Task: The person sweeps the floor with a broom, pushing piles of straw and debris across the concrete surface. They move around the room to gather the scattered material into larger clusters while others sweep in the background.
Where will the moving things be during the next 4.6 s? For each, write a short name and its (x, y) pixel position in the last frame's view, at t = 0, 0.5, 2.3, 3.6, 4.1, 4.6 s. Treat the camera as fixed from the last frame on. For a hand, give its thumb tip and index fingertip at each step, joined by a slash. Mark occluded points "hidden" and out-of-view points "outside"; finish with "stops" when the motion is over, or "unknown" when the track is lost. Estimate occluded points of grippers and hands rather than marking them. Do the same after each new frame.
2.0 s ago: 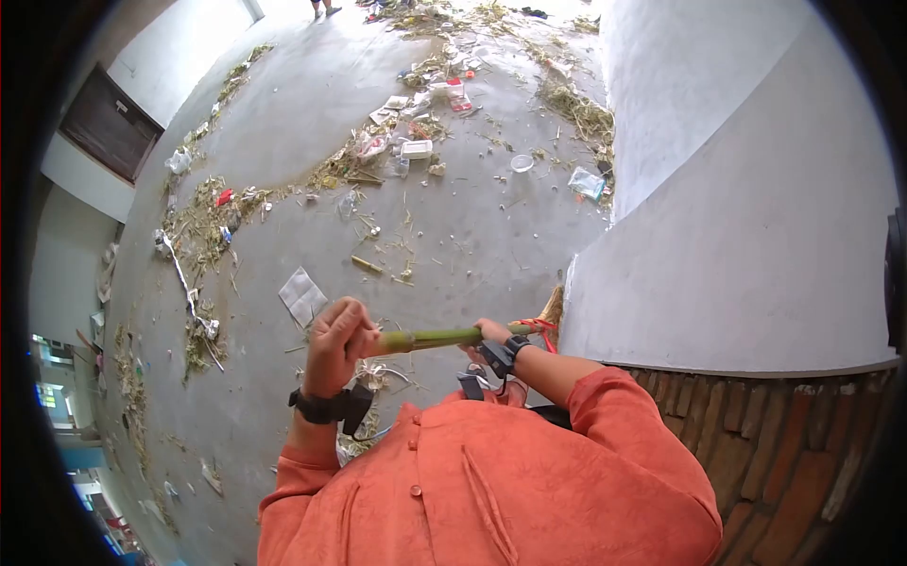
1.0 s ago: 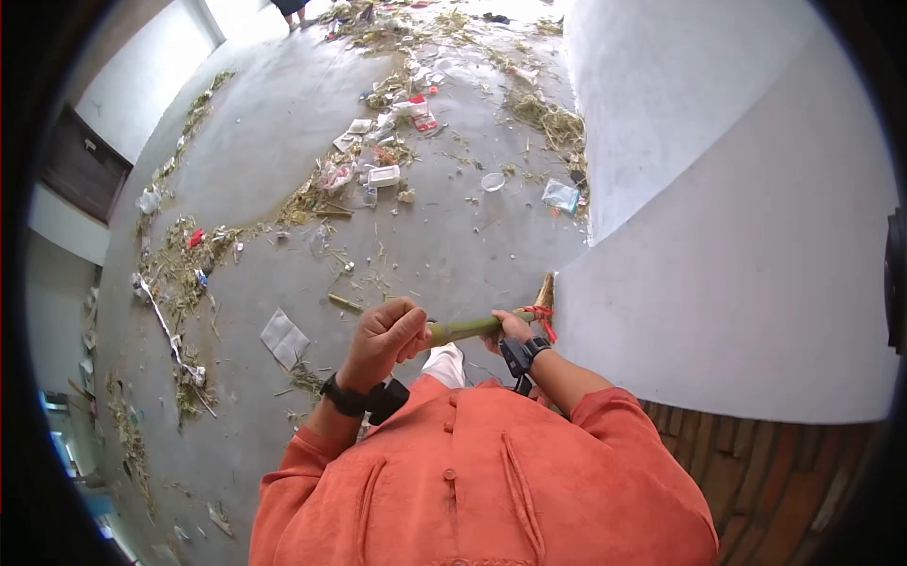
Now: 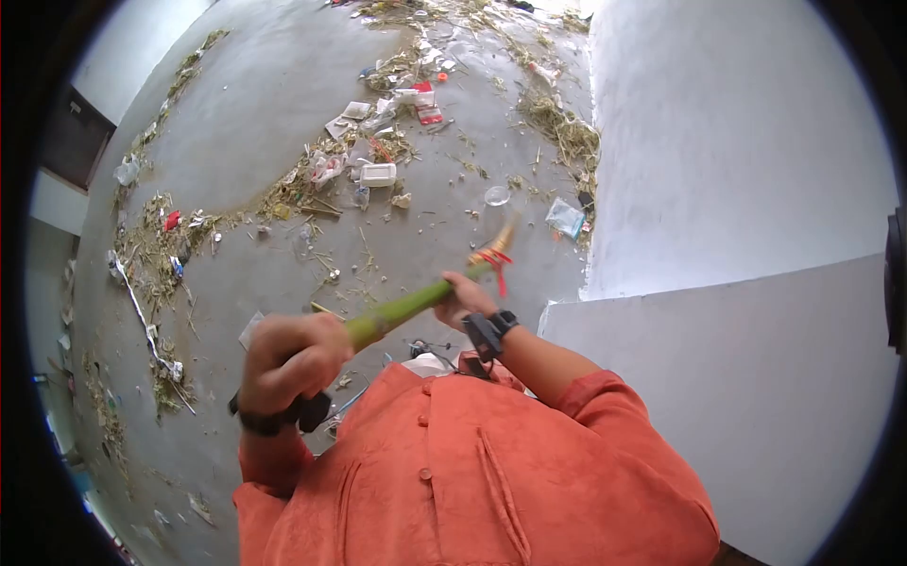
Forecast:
bamboo broom with red ribbon: (429, 294) (462, 276) (583, 207) (586, 211) (563, 128) (566, 168)
light blue plastic packet: (564, 216) (564, 216) (524, 157) (499, 135) stops
clear round plastic cup: (496, 195) (496, 195) (484, 176) (454, 158) stops
left hand: (326, 354)/(327, 381) (400, 261)/(406, 283) (577, 190)/(573, 184) (599, 182)/(600, 197) (621, 123)/(620, 134) (531, 92)/(541, 107)
right hand: (443, 271)/(437, 281) (458, 271)/(454, 283) (569, 212)/(567, 216) (566, 220)/(567, 227) (528, 144)/(528, 152) (546, 192)/(543, 200)

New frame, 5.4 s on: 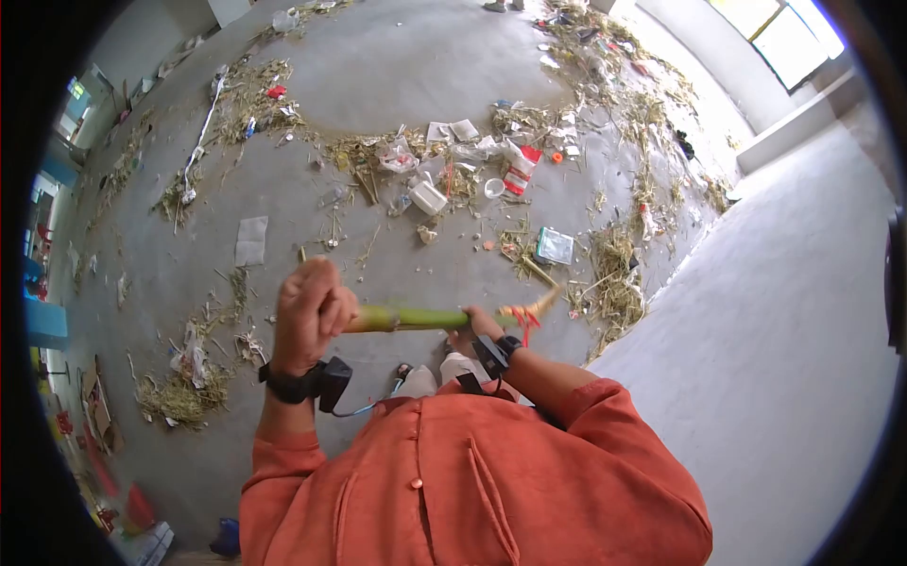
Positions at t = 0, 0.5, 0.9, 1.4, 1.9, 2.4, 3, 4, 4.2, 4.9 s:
bamboo broom with red ribbon: (449, 320) (408, 317) (331, 338) (276, 403) (365, 330) (504, 337) (514, 318) (462, 314) (438, 288) (501, 344)
short bamboo piece: (539, 272) (539, 272) (539, 272) (539, 272) (539, 272) (539, 272) (540, 270) (534, 251) stops
left hand: (325, 263)/(323, 299) (341, 327)/(345, 349) (265, 447)/(272, 455) (309, 466)/(313, 462) (265, 457)/(276, 471) (423, 344)/(413, 310) (490, 335)/(487, 314) (412, 350)/(410, 331) (406, 367)/(403, 346) (439, 347)/(443, 331)
right hand: (460, 308)/(451, 316) (420, 299)/(415, 310) (345, 301)/(347, 308) (311, 381)/(313, 384) (399, 275)/(400, 281) (516, 323)/(506, 331) (511, 303)/(508, 314) (469, 295)/(467, 305) (442, 262)/(441, 271) (519, 330)/(513, 338)

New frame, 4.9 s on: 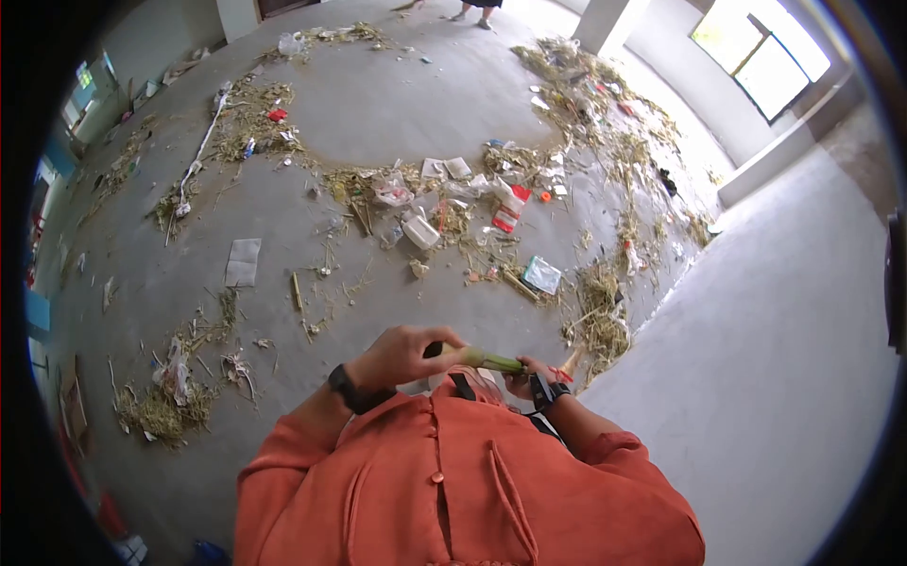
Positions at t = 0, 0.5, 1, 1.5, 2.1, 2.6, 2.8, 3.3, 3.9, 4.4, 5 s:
bamboo broom with red ribbon: (503, 365) (541, 308) (529, 173) (558, 168) (613, 265) (621, 194) (616, 152) (632, 173) (628, 217) (643, 160) (631, 248)
red and white wrapper: (510, 209) (510, 209) (565, 134) (490, 191) stops
clump of dry straw: (599, 311) (599, 311) (599, 311) (599, 311) (599, 311) (601, 230) (583, 152) (529, 160) stops
crumpled white and pink plastic bag: (631, 256) (631, 256) (631, 256) (631, 256) (631, 256) (631, 256) (675, 168) (571, 194) stops
left hand: (452, 361)/(456, 346) (520, 257)/(516, 254) (547, 171)/(553, 156) (529, 121)/(532, 110) (616, 208)/(616, 209) (634, 153)/(632, 150) (653, 150)/(656, 141) (627, 103)/(627, 101) (635, 157)/(634, 155) (672, 109)/(661, 100) (650, 185)/(648, 181)
right hand: (515, 356)/(510, 364) (541, 324)/(530, 329) (510, 181)/(505, 186) (545, 189)/(541, 193) (605, 293)/(599, 294) (599, 211)/(593, 212) (584, 158)/(579, 160) (611, 198)/(602, 199) (607, 243)/(601, 245) (610, 181)/(603, 182) (609, 280)/(603, 284)

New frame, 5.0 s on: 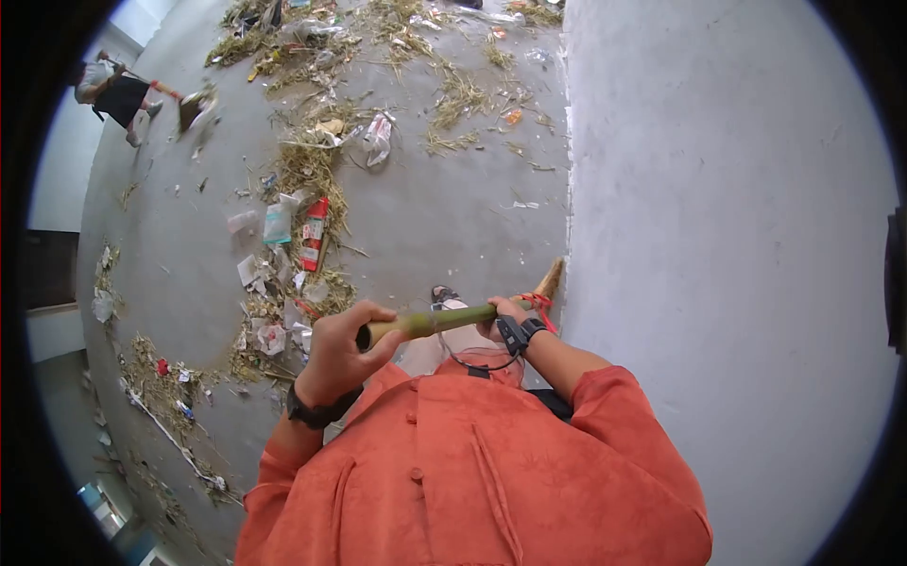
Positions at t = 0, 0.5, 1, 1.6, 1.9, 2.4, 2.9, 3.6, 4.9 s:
bamboo broom with red ribbon: (472, 316) (374, 296) (456, 304) (509, 212) (477, 150) (503, 123) (486, 98) (460, 152) (502, 117)
left hand: (397, 334)/(389, 318) (389, 452)/(363, 436) (366, 391)/(348, 371) (452, 204)/(435, 192) (476, 127)/(448, 106) (446, 81)/(428, 67) (518, 75)/(502, 47) (403, 126)/(390, 122) (470, 106)/(458, 97)
right hand: (487, 299)/(485, 307) (380, 247)/(380, 256) (482, 261)/(480, 269) (513, 210)/(506, 220) (463, 159)/(461, 173) (500, 138)/(498, 147) (475, 112)/(470, 123) (460, 167)/(457, 184) (501, 121)/(495, 131)

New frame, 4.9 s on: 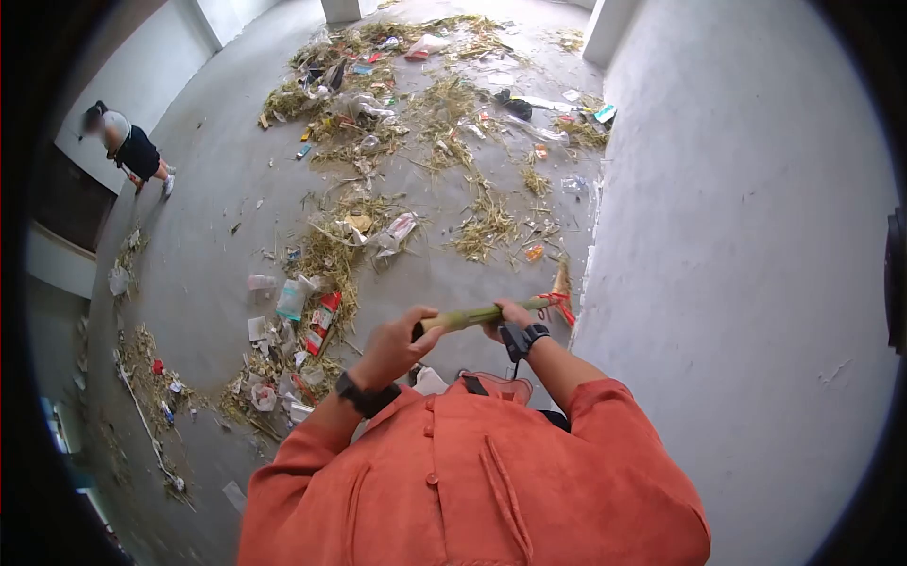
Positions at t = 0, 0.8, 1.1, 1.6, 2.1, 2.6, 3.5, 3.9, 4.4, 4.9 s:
bamboo broom with red ribbon: (486, 314) (398, 302) (465, 319) (446, 345) (330, 314) (401, 269) (426, 168) (384, 165) (373, 248) (276, 393)
left hand: (438, 333)/(431, 316) (332, 372)/(321, 344) (395, 312)/(389, 295) (376, 354)/(367, 338) (287, 384)/(274, 380) (300, 317)/(291, 296) (405, 155)/(396, 131) (354, 169)/(342, 144) (322, 262)/(310, 261) (301, 509)/(277, 515)
right hand: (496, 297)/(488, 307) (410, 279)/(396, 296) (484, 308)/(468, 319) (469, 330)/(464, 343) (355, 280)/(355, 289) (436, 254)/(436, 264) (422, 183)/(420, 196) (394, 177)/(391, 189) (393, 248)/(394, 258) (277, 340)/(281, 345)

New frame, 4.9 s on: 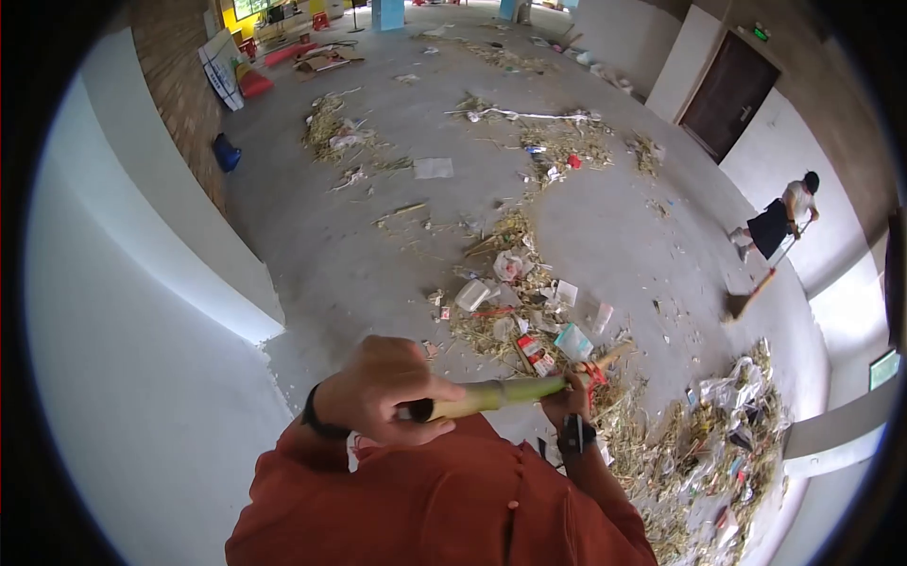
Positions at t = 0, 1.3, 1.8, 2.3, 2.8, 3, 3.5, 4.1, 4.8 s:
bamboo broom with red ribbon: (540, 388) (481, 345) (426, 346) (441, 343) (433, 344) (427, 346) (426, 356) stops
white foam box: (472, 294) (472, 294) (472, 294) (484, 279) (519, 265) stops
left hand: (448, 418)/(458, 397) (412, 385)/(407, 368) (415, 411)/(368, 386) (411, 360)/(403, 347) (325, 377)/(327, 376) (356, 370)/(352, 376) (352, 388)/(353, 396) stops
right hand: (569, 371)/(562, 373) (495, 334)/(495, 338) (418, 343)/(419, 349) (439, 335)/(439, 346) (436, 338)/(432, 348) (425, 341)/(423, 350) (425, 356)/(426, 364) (425, 345)/(425, 356) (422, 345)/(418, 355)

